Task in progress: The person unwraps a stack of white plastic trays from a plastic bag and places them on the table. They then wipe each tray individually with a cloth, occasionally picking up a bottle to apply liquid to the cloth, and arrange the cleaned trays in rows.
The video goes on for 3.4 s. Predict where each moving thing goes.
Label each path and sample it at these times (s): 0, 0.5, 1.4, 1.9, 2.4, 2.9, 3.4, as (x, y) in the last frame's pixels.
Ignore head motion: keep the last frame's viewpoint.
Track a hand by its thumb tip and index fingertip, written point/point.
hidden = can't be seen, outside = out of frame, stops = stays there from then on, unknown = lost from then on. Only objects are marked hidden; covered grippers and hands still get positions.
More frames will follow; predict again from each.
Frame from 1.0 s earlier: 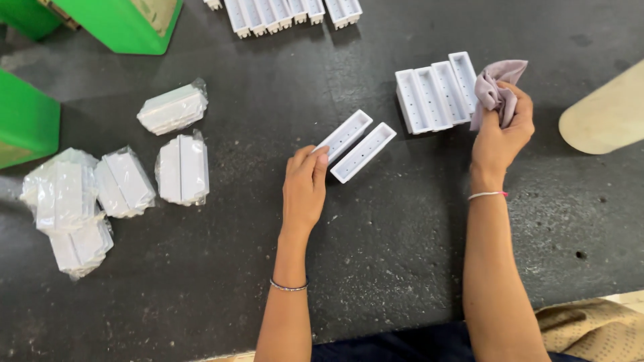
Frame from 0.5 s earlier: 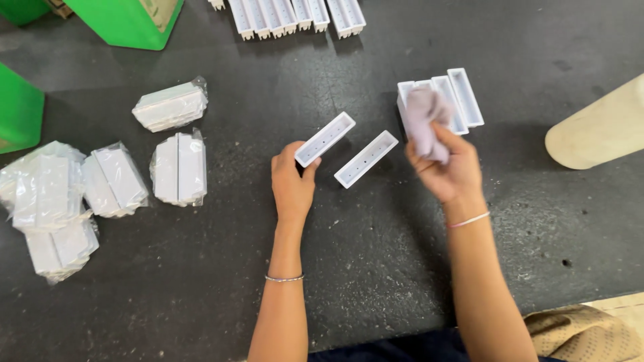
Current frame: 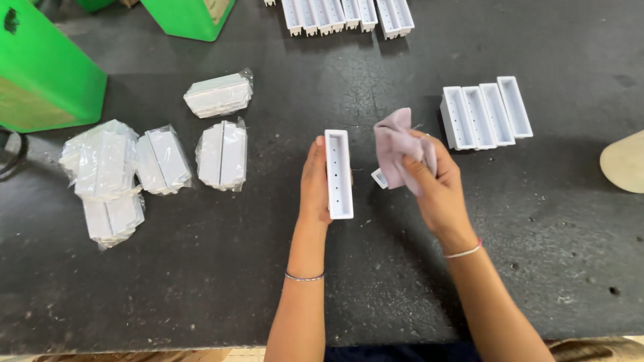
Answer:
white plastic tray: (338, 174) (345, 179) (312, 168) (325, 176) (345, 192) (354, 200) (300, 155)
pale purple cloth: (401, 151) (342, 201) (353, 223) (395, 156) (361, 184) (378, 170) (374, 177)
left hand: (318, 143)/(337, 148) (332, 147)/(340, 153) (292, 136)/(315, 143) (312, 142)/(339, 152) (331, 156)/(349, 157) (349, 160)/(367, 156) (270, 150)/(265, 135)
right hand: (411, 154)/(406, 133) (373, 211)/(346, 200) (384, 226)/(353, 223) (407, 175)/(395, 154) (381, 199)/(360, 183) (399, 189)/(381, 169) (402, 196)/(380, 179)

